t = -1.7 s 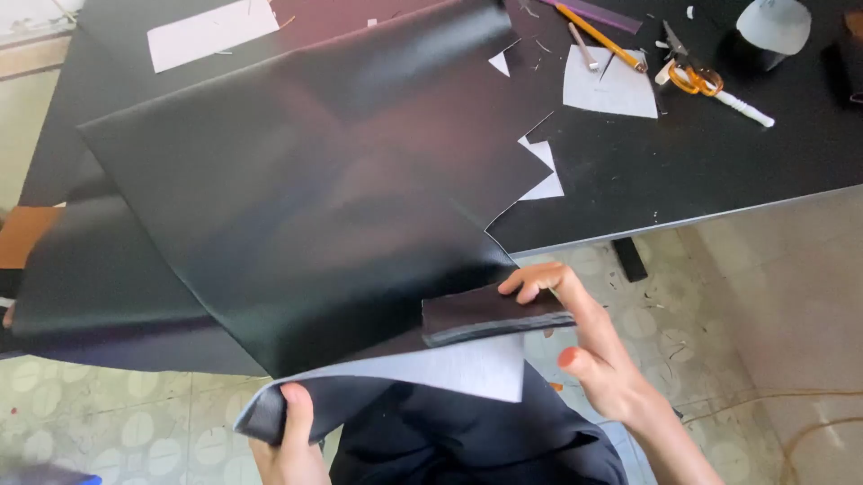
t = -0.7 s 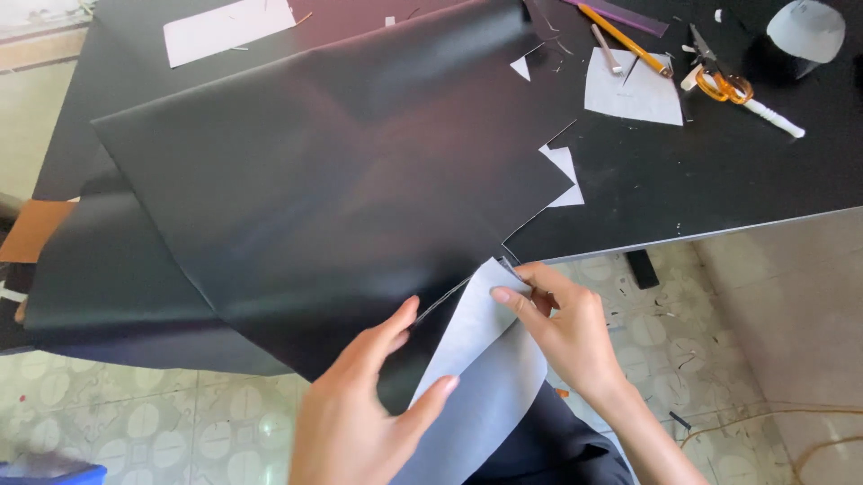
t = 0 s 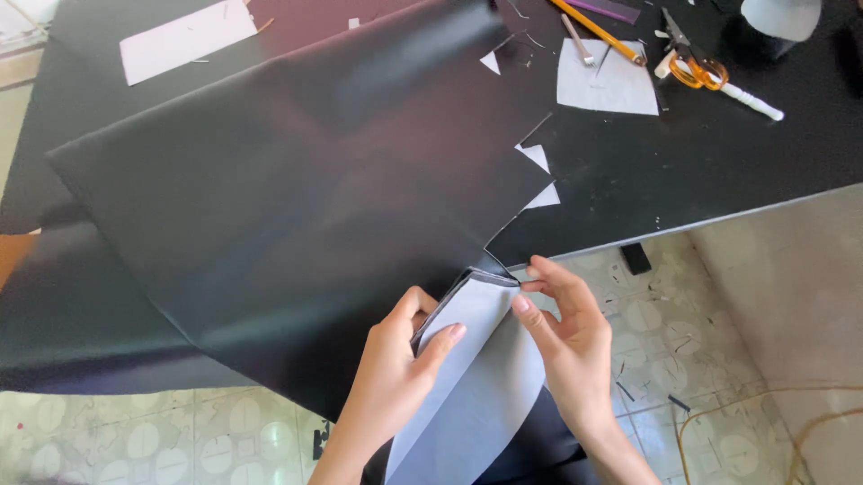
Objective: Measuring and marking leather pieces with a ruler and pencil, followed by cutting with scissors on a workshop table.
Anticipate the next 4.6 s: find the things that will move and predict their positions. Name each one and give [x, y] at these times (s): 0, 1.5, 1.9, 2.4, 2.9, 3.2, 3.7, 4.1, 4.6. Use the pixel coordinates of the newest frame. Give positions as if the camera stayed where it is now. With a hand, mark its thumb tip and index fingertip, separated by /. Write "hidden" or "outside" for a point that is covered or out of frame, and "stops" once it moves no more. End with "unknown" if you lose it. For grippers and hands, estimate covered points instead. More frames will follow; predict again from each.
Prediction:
large black leather sheet with grey backing: [303, 216] [310, 204] [307, 207] [305, 210] [311, 211] [302, 204] [300, 187] [306, 187] [308, 187]
small black stitched leather wallet: [462, 280] [472, 269] [472, 272] [480, 270] [482, 238] [464, 193] [481, 174] [481, 172] [478, 209]
left hand: [460, 324]/[436, 335] [470, 310]/[465, 274] [469, 309]/[464, 275] [467, 300]/[469, 276] [481, 276]/[476, 241] [480, 216]/[465, 182] [479, 206]/[471, 183] [472, 197]/[469, 186] [441, 180]/[447, 168]
right hand: [519, 301]/[535, 263] [507, 313]/[522, 273] [508, 310]/[517, 293] [509, 303]/[522, 303] [513, 267]/[531, 266] [513, 196]/[522, 180] [509, 194]/[507, 172] [509, 197]/[505, 168] [599, 323]/[611, 279]

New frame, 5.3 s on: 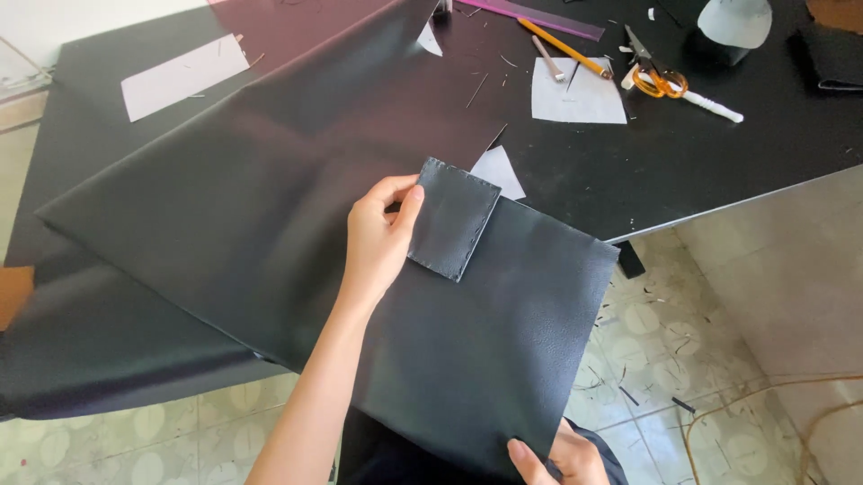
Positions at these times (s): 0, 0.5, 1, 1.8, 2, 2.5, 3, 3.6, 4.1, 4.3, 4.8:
large black leather sheet with grey backing: [317, 229] [314, 235] [333, 215] [338, 222] [341, 221] [334, 221] [333, 221] [335, 225] [326, 228] [317, 228] [305, 223]
small black stitched leather wallet: [452, 220] [522, 253] [561, 288] [576, 287] [577, 286] [557, 293] [559, 292] [560, 291] [562, 294] [561, 289] [562, 279]
left hand: [417, 192]/[426, 185] [485, 216]/[496, 190] [533, 263]/[541, 227] [567, 297]/[573, 246] [568, 298]/[573, 246] [521, 284]/[521, 247] [530, 315]/[526, 270] [524, 312]/[526, 268] [517, 309]/[515, 264] [476, 292]/[470, 247] [467, 284]/[478, 246]
right hand: [515, 439]/[550, 460] [585, 323]/[566, 337] [575, 294]/[564, 316] [586, 294]/[566, 301] [585, 294]/[589, 326] [584, 290]/[564, 308] [589, 291]/[572, 314] [589, 289]/[565, 301] [588, 292]/[592, 326] [589, 289]/[612, 327] [583, 276]/[615, 322]

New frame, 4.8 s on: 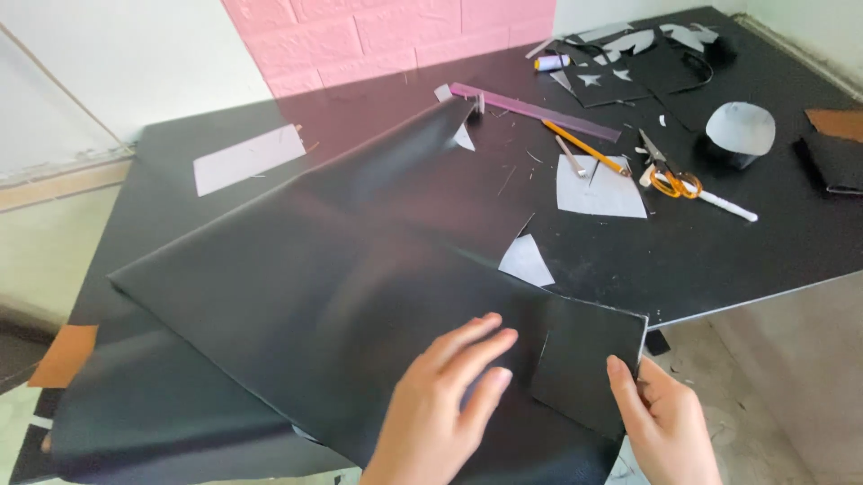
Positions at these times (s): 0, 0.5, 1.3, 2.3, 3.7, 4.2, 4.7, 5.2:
large black leather sheet with grey backing: [344, 296] [320, 300] [260, 258] [302, 301] [178, 167] [253, 182] [296, 204] [296, 204]
small black stitched leather wallet: [587, 364] [484, 291] outside [429, 273] hidden outside [343, 207] [393, 222]
left hand: [501, 372]/[510, 335] [562, 373]/[499, 317] outside [418, 311]/[436, 314] unknown
right hand: [608, 362]/[642, 412] [477, 282]/[487, 319] [478, 257]/[464, 229] [541, 285]/[526, 264] [48, 163]/[57, 152] outside unknown

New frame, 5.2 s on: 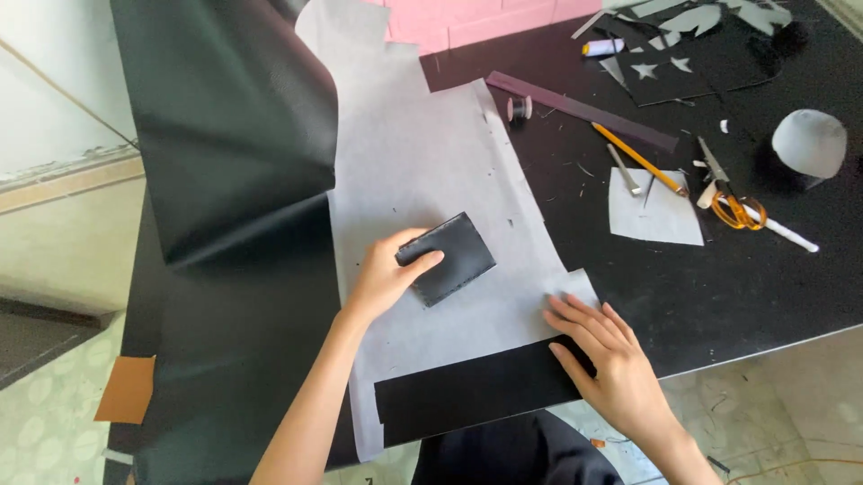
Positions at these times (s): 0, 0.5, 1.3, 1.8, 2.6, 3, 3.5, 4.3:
small black stitched leather wallet: [449, 259] [527, 286] [537, 302] stops
left hand: [442, 253]/[440, 235] [515, 283]/[519, 260] [527, 297]/[536, 278] [529, 298]/[538, 279] [530, 296]/[538, 277] [528, 298]/[536, 275] [513, 348]/[515, 325] [521, 354]/[515, 326]
right hand: [553, 348]/[544, 312] [586, 317]/[588, 286] [576, 319]/[578, 288] [588, 318]/[581, 287] [599, 323]/[589, 302] [573, 322]/[574, 284] [572, 324]/[575, 288] [580, 320]/[592, 279]

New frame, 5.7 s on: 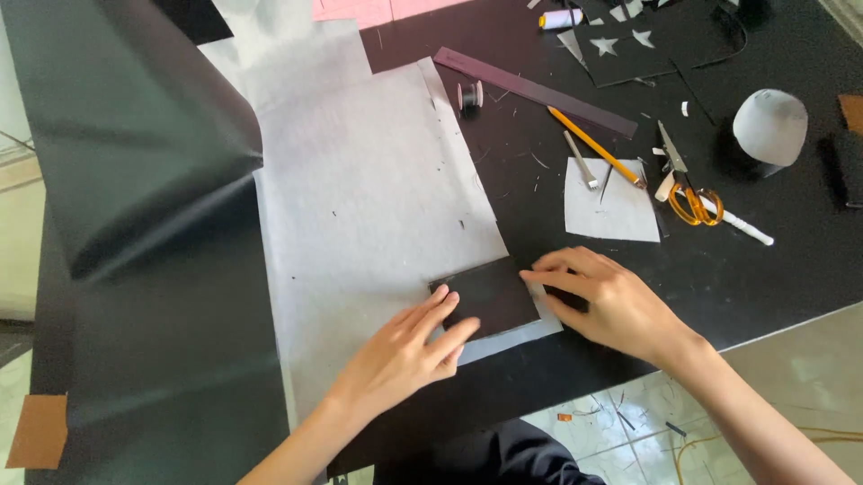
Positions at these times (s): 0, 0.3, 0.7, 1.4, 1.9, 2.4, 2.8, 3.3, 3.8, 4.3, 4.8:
large black leather sheet with grey backing: [270, 209] [270, 209] [274, 212] [282, 219] [286, 219] [288, 228] stops
small black stitched leather wallet: [485, 298] [485, 300] [486, 300] [443, 250] [432, 237] [517, 321] [507, 321] [482, 306] [486, 303] [485, 283] [474, 263]
left hand: [454, 340]/[464, 326] [463, 356]/[478, 327] [470, 362]/[478, 328] [433, 281]/[448, 258] [438, 248]/[446, 239] [488, 371]/[504, 322] [450, 407]/[424, 309] [393, 381]/[370, 293] [480, 346]/[479, 293] [476, 321]/[475, 274] [463, 302]/[466, 254]
right hand: [544, 302]/[521, 274] [556, 336]/[537, 273] [548, 304]/[534, 284] [519, 246]/[508, 222] [512, 237]/[509, 231] [552, 305]/[541, 277] [516, 348]/[515, 301] [492, 331]/[492, 285] [498, 328]/[498, 281] [538, 334]/[540, 300] [546, 325]/[542, 302]

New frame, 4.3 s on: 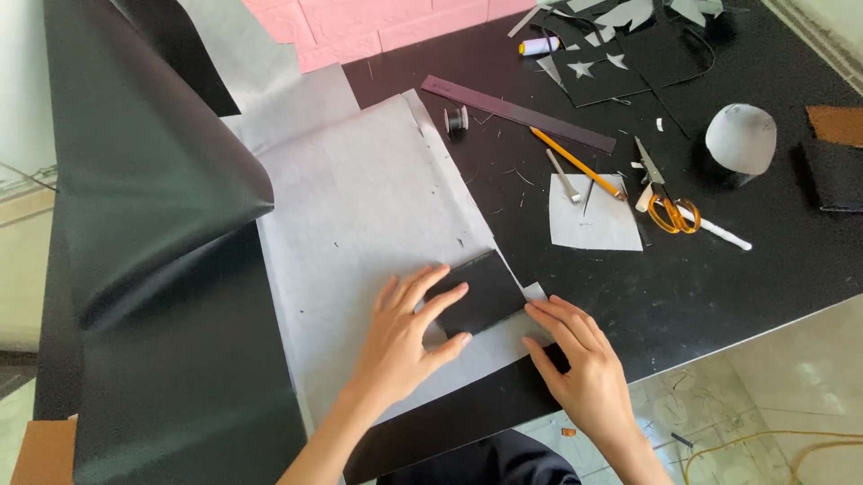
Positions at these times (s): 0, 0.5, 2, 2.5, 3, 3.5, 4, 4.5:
small black stitched leather wallet: [475, 295] [464, 276] [497, 330] stops
left hand: [467, 332]/[465, 287] [455, 313]/[456, 267] [467, 363]/[470, 337] [467, 358]/[468, 330] [485, 375]/[466, 333] [487, 357]/[476, 339] [490, 338]/[524, 314] [481, 347]/[523, 322]
right hand: [527, 343]/[528, 309] [535, 334]/[531, 312] [533, 332]/[532, 304] [534, 331]/[536, 310] [533, 331]/[530, 284] [530, 329]/[518, 281] [532, 325]/[518, 283] [557, 156]/[562, 159]

